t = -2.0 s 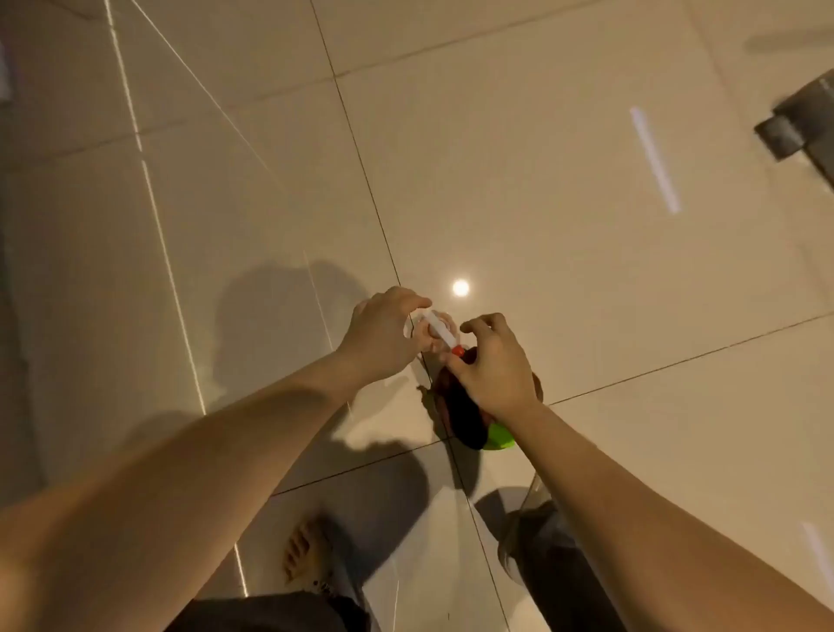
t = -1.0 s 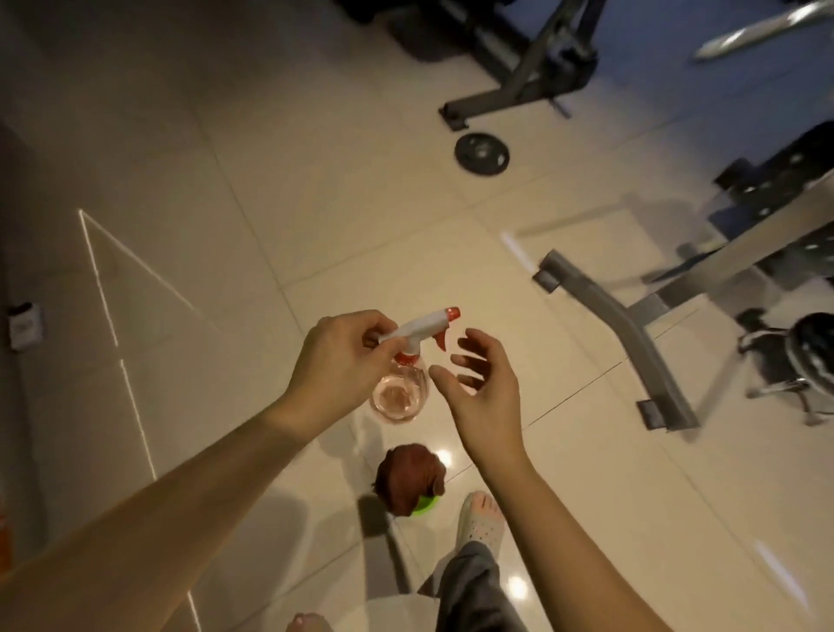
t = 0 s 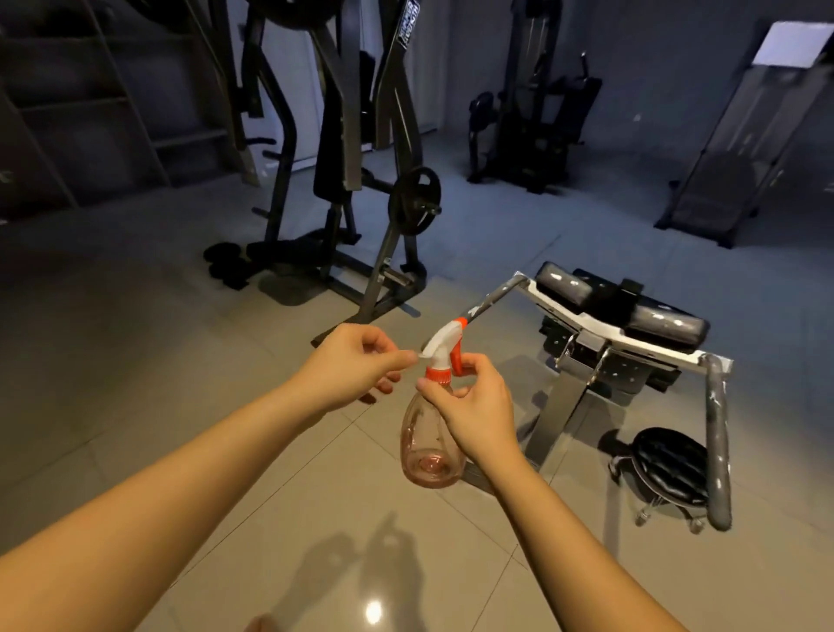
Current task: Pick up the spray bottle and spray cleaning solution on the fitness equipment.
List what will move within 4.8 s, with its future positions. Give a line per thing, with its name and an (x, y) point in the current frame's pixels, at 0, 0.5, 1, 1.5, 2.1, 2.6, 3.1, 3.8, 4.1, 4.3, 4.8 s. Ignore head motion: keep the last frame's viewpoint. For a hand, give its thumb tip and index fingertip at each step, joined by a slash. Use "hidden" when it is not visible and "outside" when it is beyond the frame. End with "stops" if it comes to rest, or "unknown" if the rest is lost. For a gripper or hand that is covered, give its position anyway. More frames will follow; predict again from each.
clear pink spray bottle with white and red trigger head: (434, 414) (380, 350) (356, 360) (372, 341) (429, 309) (424, 301) (381, 330) (395, 394) (449, 398) (475, 392) (499, 348)
left hand: (415, 356)/(401, 360) (369, 381)/(375, 363) (341, 382)/(351, 368) (359, 363)/(367, 347) (420, 326)/(423, 314) (412, 322)/(417, 308) (368, 351)/(374, 337) (381, 415)/(391, 399) (448, 419)/(445, 400) (479, 413)/(469, 394) (503, 361)/(497, 355)
right hand: (416, 377)/(449, 358) (378, 321)/(398, 322) (361, 333)/(375, 340) (376, 314)/(389, 321) (433, 283)/(444, 293) (426, 277)/(436, 285) (381, 305)/(395, 312) (398, 373)/(408, 373) (447, 376)/(451, 375) (471, 370)/(472, 369) (496, 324)/(497, 325)

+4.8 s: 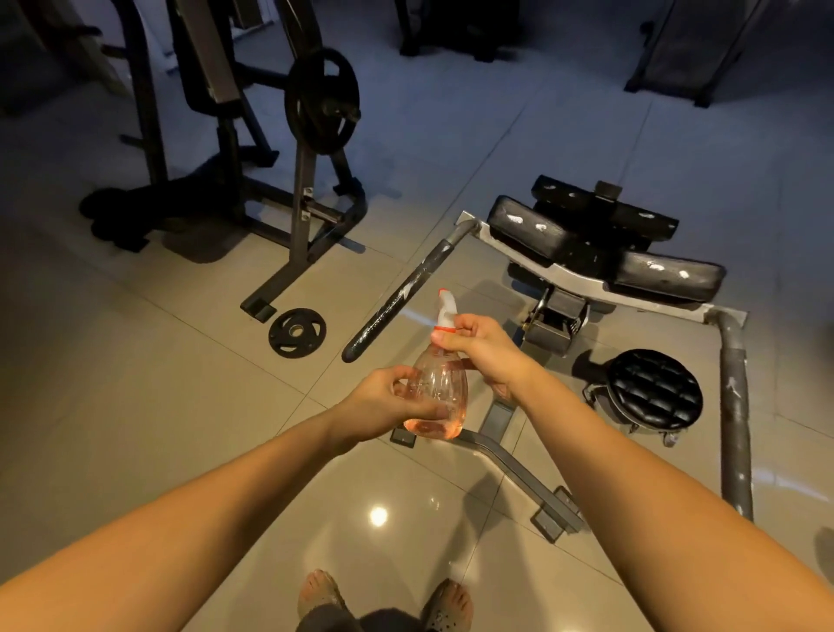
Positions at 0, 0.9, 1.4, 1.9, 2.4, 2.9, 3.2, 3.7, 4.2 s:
clear pink spray bottle with white and red trigger head: (439, 377) (496, 295) (569, 321) (681, 363) (667, 460) (700, 591) outside outside outside
left hand: (444, 411)/(437, 388) (486, 316)/(493, 303) (553, 335)/(565, 327) (677, 387)/(675, 371) (652, 488)/(658, 459) outside/(682, 576) outside outside outside
right hand: (431, 338)/(434, 330) (498, 255)/(506, 263) (583, 277)/(594, 289) (683, 313)/(688, 317) (673, 415)/(684, 410) (707, 539)/(711, 516) (739, 629)/(732, 591) outside outside

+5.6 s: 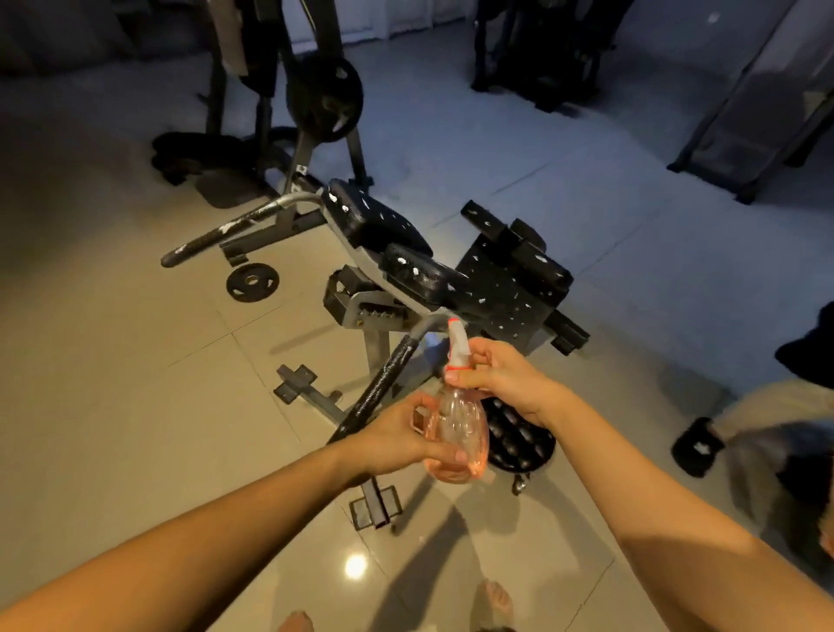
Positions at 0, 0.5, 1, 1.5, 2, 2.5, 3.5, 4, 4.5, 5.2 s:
clear pink spray bottle with white and red trigger head: (457, 414) (542, 395) (561, 346) (532, 286) (566, 266) (593, 263) (474, 211) (501, 227) (534, 245) (572, 264)
left hand: (463, 460)/(452, 418) (561, 423)/(525, 399) (581, 366)/(549, 350) (563, 305)/(543, 285) (600, 269)/(572, 268) (626, 260)/(595, 270) (502, 211)/(472, 226) (524, 226)/(504, 238) (550, 256)/(535, 253) (578, 272)/(569, 274)
right hand: (443, 377)/(445, 360) (523, 362)/(523, 355) (543, 319)/(537, 315) (508, 268)/(490, 267) (540, 255)/(523, 258) (565, 250)/(552, 253) (448, 193)/(440, 198) (477, 209)/(472, 213) (517, 226)/(509, 228) (557, 244)/(556, 248)

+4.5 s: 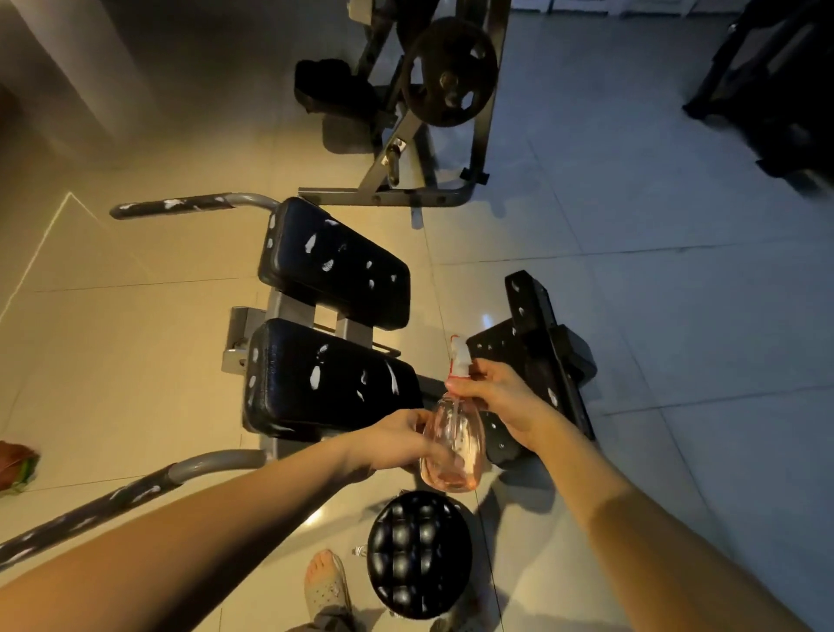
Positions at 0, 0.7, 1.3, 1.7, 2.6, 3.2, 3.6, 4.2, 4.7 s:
clear pink spray bottle with white and red trigger head: (455, 425) (526, 466) (512, 525) (506, 475) (480, 416) (481, 471) (479, 478) (474, 461) (474, 471)
left hand: (454, 461)/(454, 435) (515, 492)/(515, 476) (493, 554)/(496, 533) (500, 516)/(498, 479) (479, 439)/(475, 410) (471, 489)/(481, 456) (464, 492)/(480, 467) (457, 475)/(466, 466) (458, 478)/(464, 468)
right hand: (446, 385)/(447, 376) (526, 423)/(528, 425) (515, 483)/(520, 477) (504, 448)/(509, 435) (474, 391)/(482, 382) (481, 461)/(497, 454) (482, 466)/(502, 462) (477, 446)/(493, 438) (486, 457)/(498, 452)

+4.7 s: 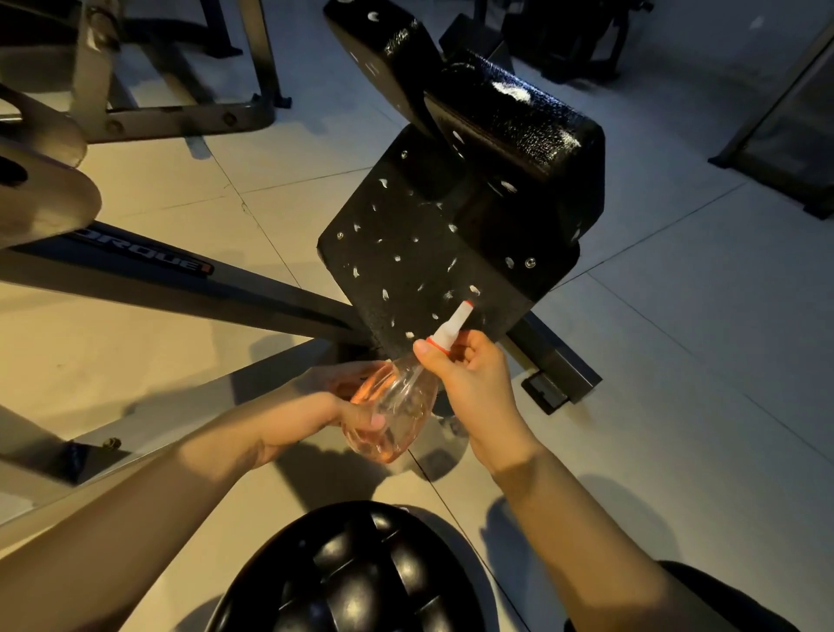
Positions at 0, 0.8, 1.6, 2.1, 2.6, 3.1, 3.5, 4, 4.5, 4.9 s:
clear pink spray bottle with white and red trigger head: (404, 395) (361, 428) (410, 362) (456, 365) (407, 404) (388, 361) (380, 330) (381, 331) (359, 392) (394, 388)
left hand: (375, 429)/(381, 408) (353, 459)/(364, 422) (408, 398)/(388, 344) (431, 390)/(435, 345) (402, 426)/(397, 380) (393, 385)/(375, 342) (383, 358)/(362, 313) (382, 370)/(357, 314) (357, 426)/(355, 381) (403, 421)/(390, 371)
right hand: (418, 340)/(436, 331) (365, 375)/(369, 371) (416, 319)/(428, 302) (470, 308)/(489, 306) (417, 346)/(423, 349) (379, 310)/(390, 301) (373, 280)/(388, 272) (381, 284)/(396, 274) (347, 343)/(360, 333) (384, 341)/(396, 326)

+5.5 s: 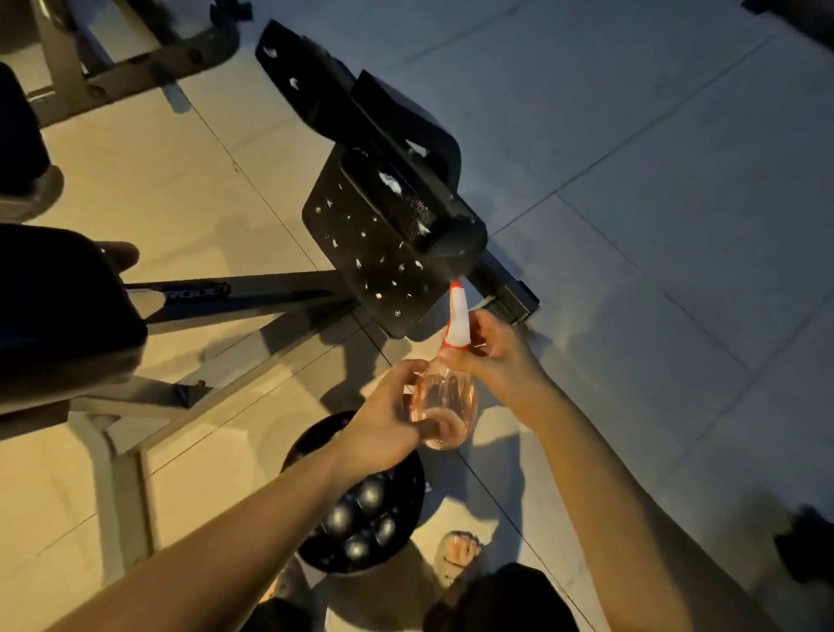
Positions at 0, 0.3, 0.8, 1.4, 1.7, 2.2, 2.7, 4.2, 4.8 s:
clear pink spray bottle with white and red trigger head: (447, 387) (488, 389) (593, 361) outside outside outside outside outside outside
left hand: (450, 434)/(438, 378) (494, 443)/(475, 378) (617, 442)/(557, 339) outside outside outside outside outside outside/(195, 31)
right hand: (437, 354)/(447, 326) (472, 342)/(479, 321) (561, 287)/(557, 256) outside outside outside outside outside outside/(210, 31)

